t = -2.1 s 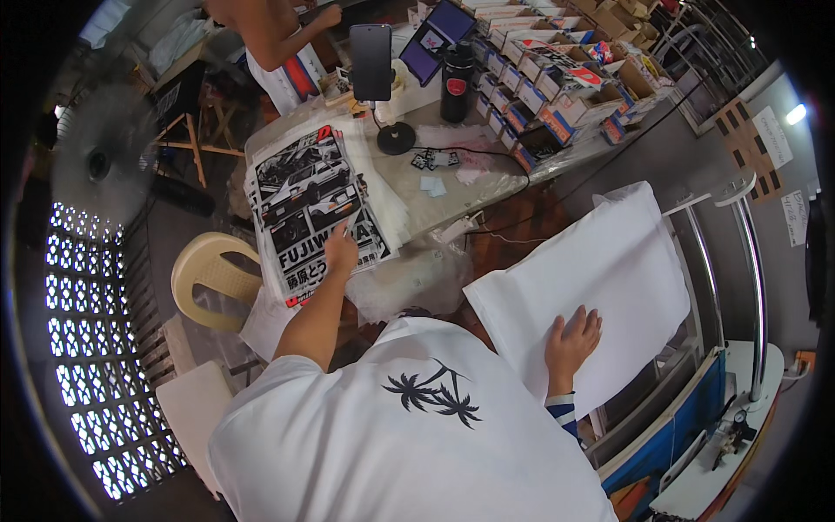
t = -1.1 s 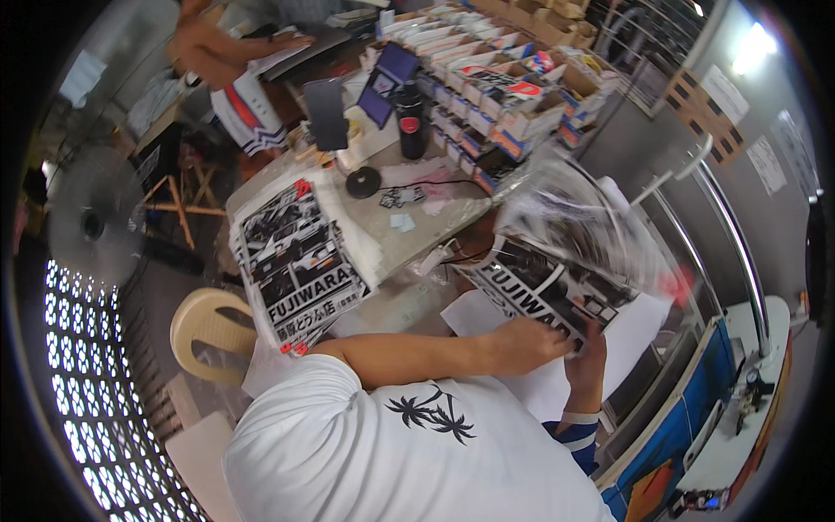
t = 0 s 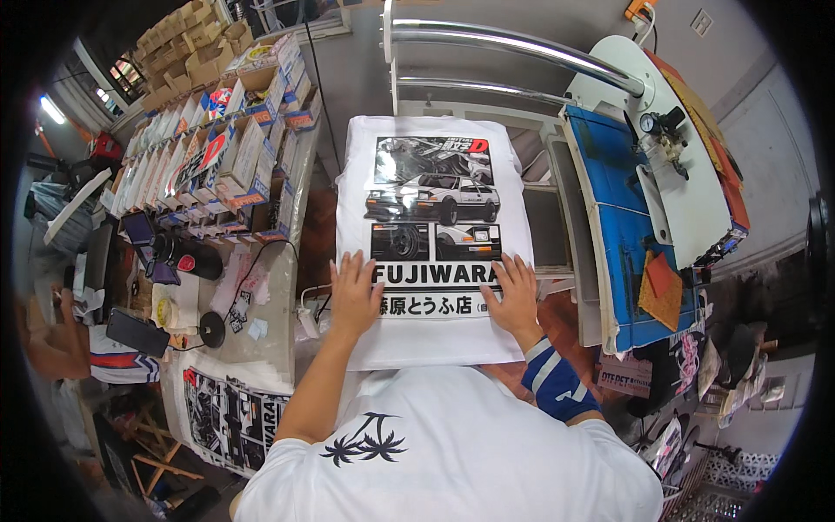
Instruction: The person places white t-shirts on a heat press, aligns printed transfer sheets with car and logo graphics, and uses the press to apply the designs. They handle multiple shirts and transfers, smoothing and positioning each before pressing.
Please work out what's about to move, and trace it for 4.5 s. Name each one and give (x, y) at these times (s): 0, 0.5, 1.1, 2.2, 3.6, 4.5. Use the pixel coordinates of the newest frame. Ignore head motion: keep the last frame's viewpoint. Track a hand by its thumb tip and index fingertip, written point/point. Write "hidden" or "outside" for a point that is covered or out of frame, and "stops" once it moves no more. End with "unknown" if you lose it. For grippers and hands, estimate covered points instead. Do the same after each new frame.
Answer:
left hand: (381, 286)/(373, 261) (374, 290)/(368, 263) (367, 149)/(372, 140) (389, 290)/(382, 270) stops
right hand: (485, 288)/(496, 264) (484, 288)/(496, 265) (485, 295)/(495, 268) (477, 280)/(484, 254) (464, 277)/(472, 252) (486, 287)/(491, 270)

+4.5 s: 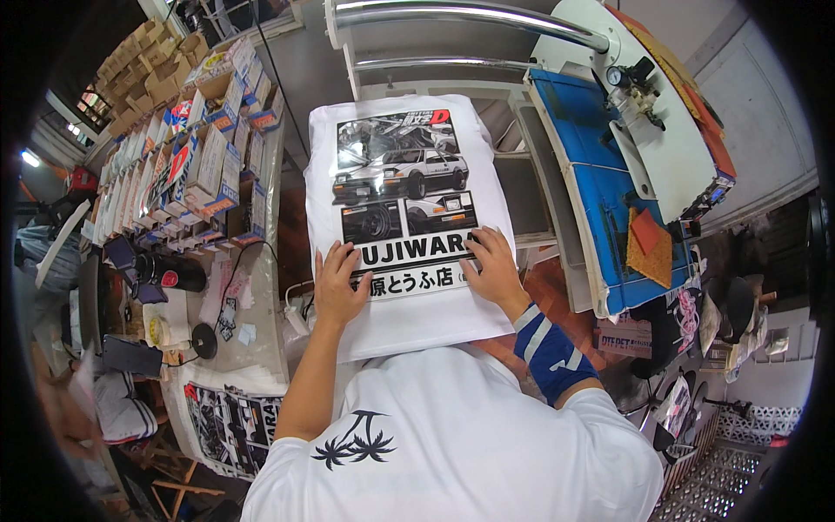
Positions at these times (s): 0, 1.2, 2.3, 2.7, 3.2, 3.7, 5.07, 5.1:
white t-shirt: (406, 218) (406, 218) (406, 218) (406, 218) (406, 218) (407, 220) (411, 235) (411, 235)
left hand: (367, 276)/(358, 253) (368, 277)/(359, 254) (368, 275)/(359, 252) (369, 275)/(360, 251) (370, 272)/(361, 250) (312, 270)/(314, 269) (311, 317)/(308, 291) (310, 318)/(308, 291)
right hand: (466, 261)/(469, 243) (466, 263)/(470, 243) (468, 260)/(471, 243) (469, 260)/(471, 243) (468, 256)/(469, 242) (511, 251)/(508, 253) (523, 277)/(522, 264) (522, 277)/(521, 265)

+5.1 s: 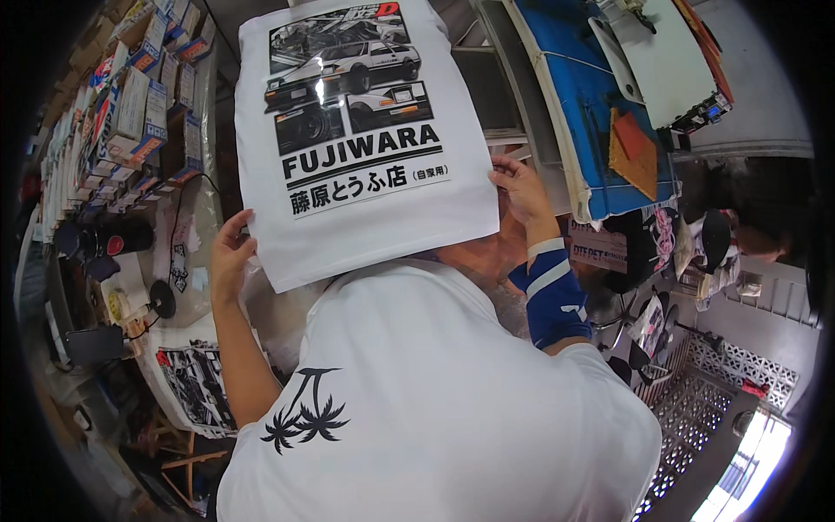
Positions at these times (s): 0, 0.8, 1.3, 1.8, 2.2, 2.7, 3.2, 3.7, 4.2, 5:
left hand: (255, 240)/(250, 211) (261, 238)/(254, 209) (268, 204)/(264, 193) (290, 201)/(281, 190) (287, 200)/(280, 189) (253, 217)/(256, 216) (254, 226)/(258, 218) (256, 229)/(260, 222) (298, 306)/(300, 310) (256, 224)/(251, 209)
right hand: (490, 173)/(488, 160) (496, 172)/(493, 171) (472, 162)/(477, 150) (446, 168)/(452, 156) (446, 168)/(451, 156) (492, 163)/(488, 164) (499, 174)/(495, 168) (511, 163)/(511, 162) (670, 114)/(675, 130) (647, 117)/(666, 130)

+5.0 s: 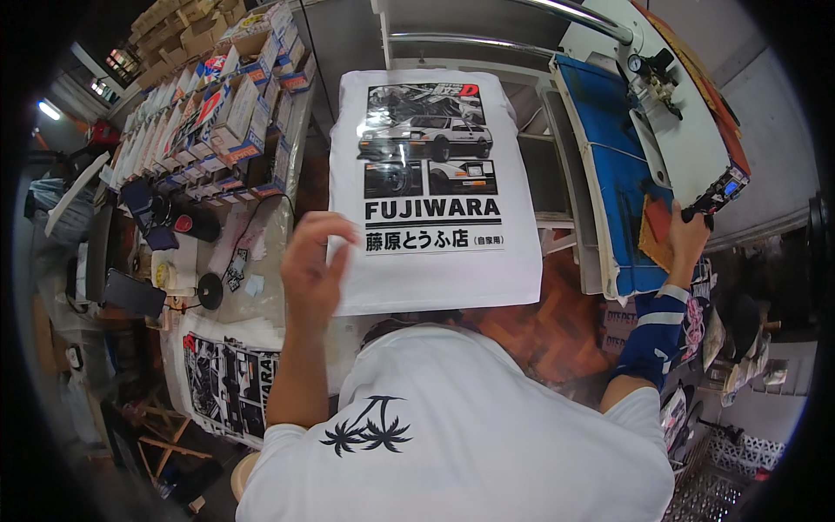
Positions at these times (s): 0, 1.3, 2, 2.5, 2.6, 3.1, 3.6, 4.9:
blue and white swing-away heat press head: (646, 151) (423, 146) (474, 314) stops
left hand: (348, 241)/(348, 228) (369, 423)/(373, 395) (440, 474)/(434, 473) outside outside outside (503, 510)/(513, 521) (464, 483)/(455, 484)
right hand: (675, 202)/(693, 213) (410, 200)/(473, 123) (369, 426)/(349, 420) (421, 374)/(424, 372) (406, 393)/(408, 391) (394, 496)/(389, 493) (412, 417)/(415, 411) (434, 428)/(431, 422)

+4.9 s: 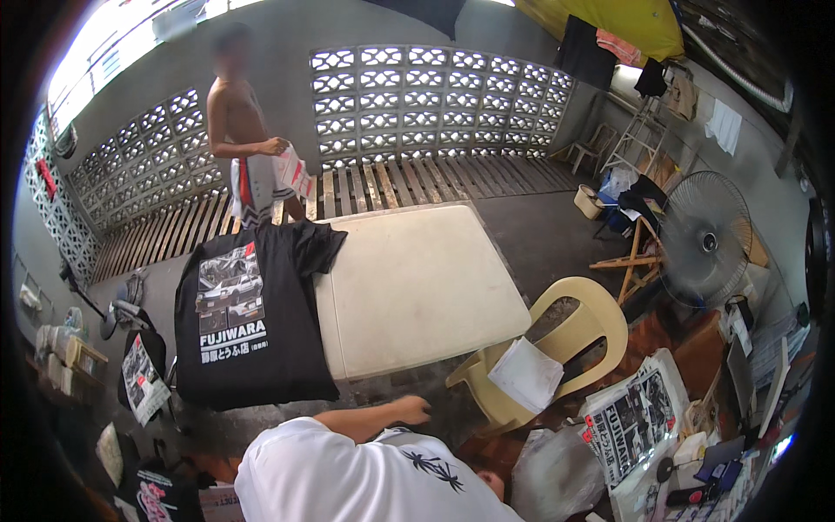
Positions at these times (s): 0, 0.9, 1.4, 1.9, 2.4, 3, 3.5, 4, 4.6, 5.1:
left hand: (428, 420)/(431, 407) (500, 442)/(499, 442) (447, 442)/(449, 437) (444, 463)/(443, 462) (479, 514)/(478, 516) (507, 460)/(496, 455) (515, 494)/(513, 486) (480, 471)/(479, 460) (498, 482)/(496, 475) outside
right hand: (476, 475)/(478, 476) (476, 445)/(490, 446) unknown

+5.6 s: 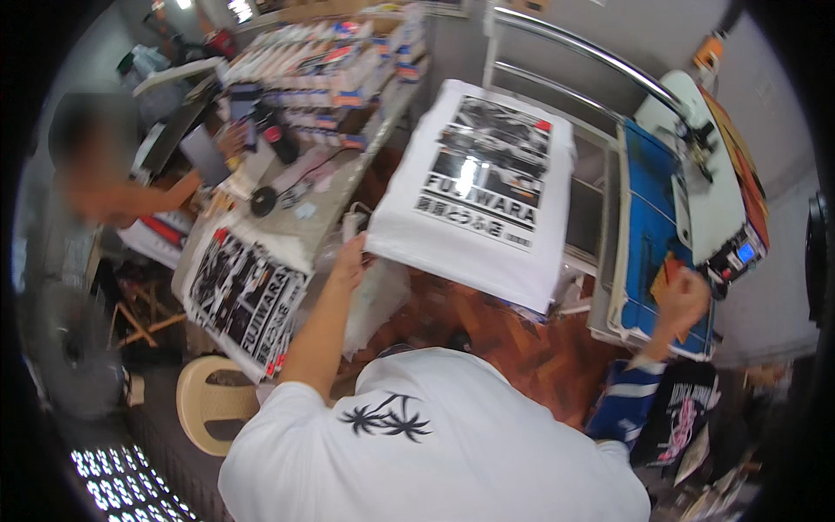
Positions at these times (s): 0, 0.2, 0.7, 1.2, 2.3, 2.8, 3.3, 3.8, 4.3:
Fujiwara car graphic transfer sheet: (489, 159) (503, 162) (476, 258) outside outside outside outside outside hidden
white t-shirt: (480, 187) (523, 183) (462, 314) outside outside outside stops
folded white t-shirt: (285, 409) (285, 409) (285, 409) (285, 409) (285, 409) (285, 409) (294, 407) (228, 401) (340, 372)
left hand: (362, 233)/(370, 235) (362, 228)/(363, 231) (317, 314)/(339, 289) unknown
right hand: (680, 271)/(682, 275) (546, 295)/(546, 300) (726, 205)/(710, 173) outside/(175, 521) (505, 344)/(506, 342) (447, 329)/(451, 331) (466, 363)/(469, 364) (296, 374)/(305, 374) (375, 335)/(381, 323)

